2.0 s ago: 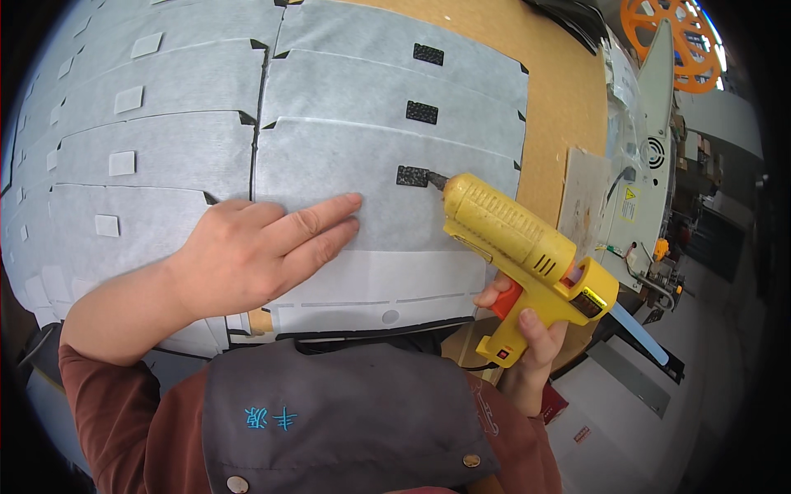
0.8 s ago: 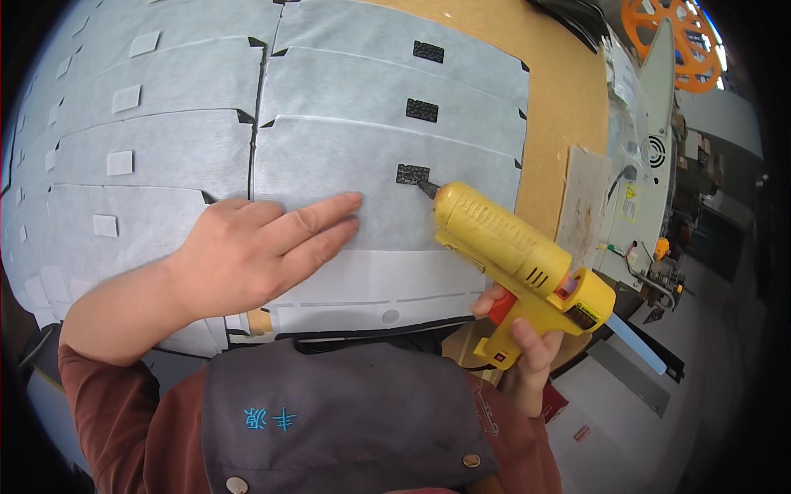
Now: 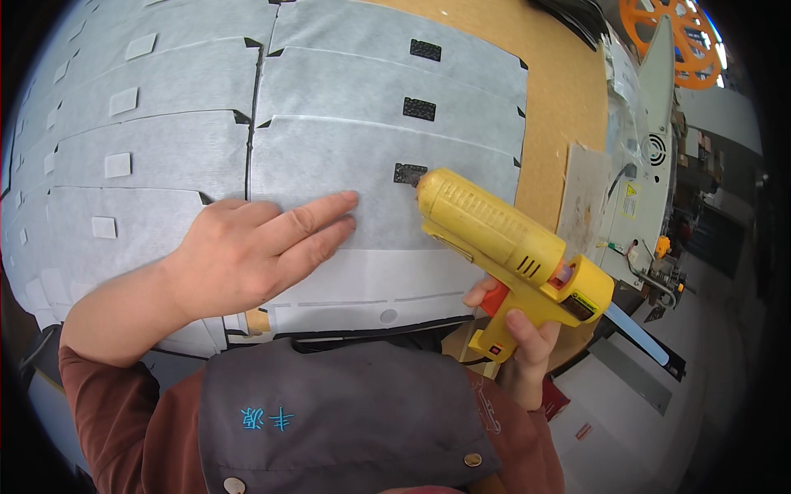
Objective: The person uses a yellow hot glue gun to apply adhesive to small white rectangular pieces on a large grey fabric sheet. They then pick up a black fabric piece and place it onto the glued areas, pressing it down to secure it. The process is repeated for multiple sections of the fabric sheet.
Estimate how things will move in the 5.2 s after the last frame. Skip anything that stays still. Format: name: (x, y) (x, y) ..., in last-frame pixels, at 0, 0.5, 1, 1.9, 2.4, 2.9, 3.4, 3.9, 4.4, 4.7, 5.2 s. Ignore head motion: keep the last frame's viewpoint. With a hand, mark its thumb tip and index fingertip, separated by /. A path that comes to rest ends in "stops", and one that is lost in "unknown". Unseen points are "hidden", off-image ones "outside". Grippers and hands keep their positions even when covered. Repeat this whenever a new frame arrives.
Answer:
yellow hot glue gun: (509, 257) (524, 255) (524, 257) (523, 256) (524, 257) (523, 265) (522, 257) (513, 250) (605, 202) (595, 179) (577, 191)
right hand: (508, 318)/(507, 255) (520, 312)/(518, 254) (518, 313)/(517, 254) (517, 314)/(517, 256) (518, 315)/(517, 257) (515, 322)/(517, 262) (517, 316)/(517, 255) (516, 309)/(509, 246) (601, 222)/(585, 213) (598, 196)/(583, 191) (574, 218)/(573, 227)

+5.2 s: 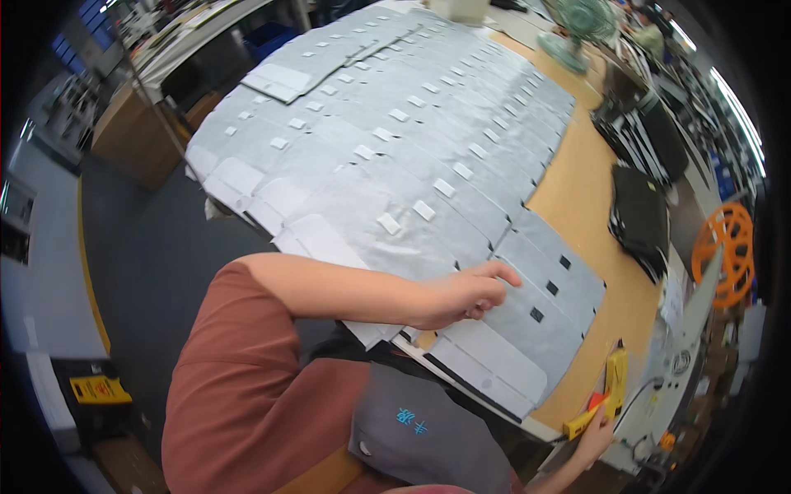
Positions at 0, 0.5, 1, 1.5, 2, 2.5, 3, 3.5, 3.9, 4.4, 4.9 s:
small white rectangular piece: hidden hidden hidden hidden (509, 363) (521, 355) (538, 317) (540, 314) (543, 315) (540, 315) (536, 313)
left hand: (501, 309)/(520, 290) (481, 363)/(526, 332) (500, 342)/(533, 323) (508, 308)/(530, 329) (517, 324)/(529, 352) (513, 350)/(507, 348) (524, 310)/(529, 302) (513, 309)/(532, 310) (513, 309)/(537, 313) (509, 311)/(533, 316) (509, 312)/(530, 315)
right hand: (604, 409)/(600, 421) (515, 382)/(530, 375) (486, 375)/(508, 361) (484, 373)/(501, 359) (502, 374)/(507, 369) (517, 364)/(512, 364) (541, 321)/(542, 328) (541, 318)/(543, 327) (551, 331)/(565, 322) (518, 346)/(538, 321) (519, 334)/(540, 315)

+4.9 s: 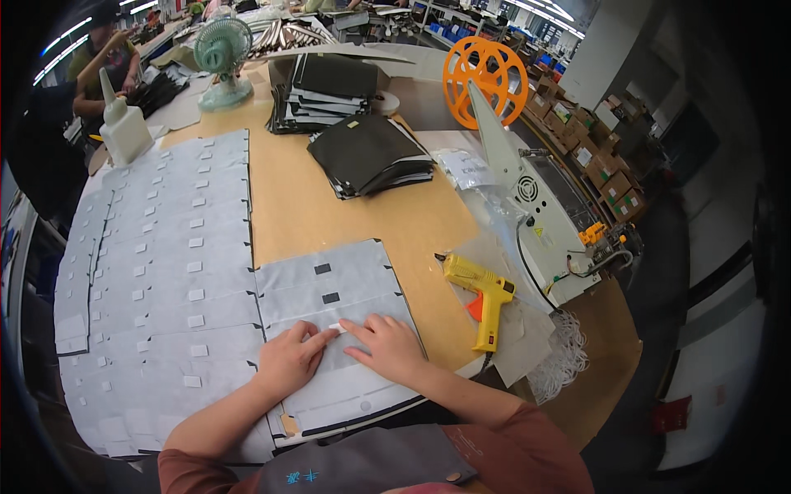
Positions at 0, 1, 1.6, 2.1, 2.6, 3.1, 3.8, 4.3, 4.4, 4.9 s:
yellow hot glue gun: (487, 288) (487, 288) (487, 288) (482, 283) (527, 250) (623, 186) (437, 254) (390, 281) (390, 283) (398, 303)
left hand: (322, 348)/(336, 334) (321, 345)/(335, 332) (320, 339)/(331, 326) (432, 345)/(455, 330) (466, 375)/(467, 374) (295, 487)/(303, 487) (284, 436)/(289, 433) (302, 345)/(302, 333) (301, 348)/(305, 333) (299, 351)/(305, 336)
right hand: (350, 350)/(347, 323) (349, 347)/(344, 327) (449, 309)/(463, 299) (468, 316)/(491, 308) (516, 305)/(519, 279) (627, 228)/(599, 181) (459, 304)/(433, 257) (409, 318)/(392, 284) (411, 319)/(395, 288) (418, 332)/(404, 306)

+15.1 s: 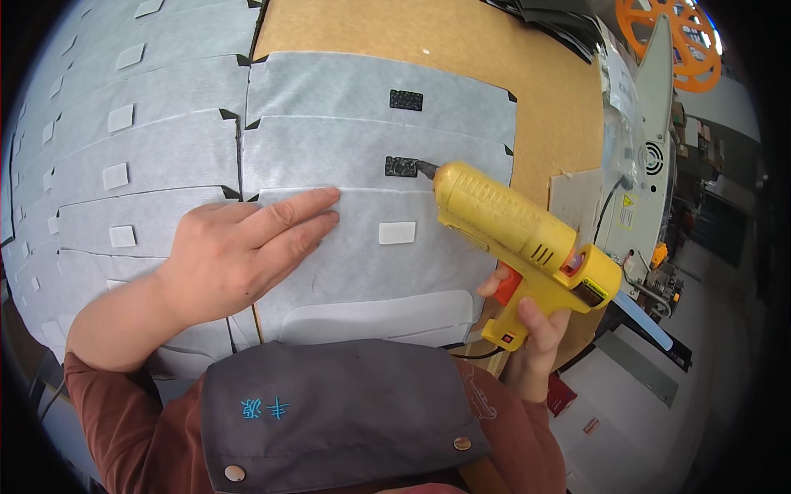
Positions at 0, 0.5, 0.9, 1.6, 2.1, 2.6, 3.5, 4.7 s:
yellow hot glue gun: (523, 246) (521, 242) (510, 242) (522, 243) (583, 245) (565, 236) (587, 291) (587, 291)
left hand: (290, 245)/(318, 222) (291, 246)/(319, 222) (291, 246)/(319, 223) (289, 245)/(317, 222) (300, 239)/(323, 219) (300, 227)/(323, 207) (350, 410)/(402, 301) (383, 356)/(378, 359)
right hand: (521, 304)/(521, 244) (522, 299)/(518, 240) (510, 304)/(510, 242) (520, 301)/(519, 243) (575, 268)/(551, 249) (554, 251)/(542, 257) (385, 390)/(404, 392) (416, 342)/(413, 344)

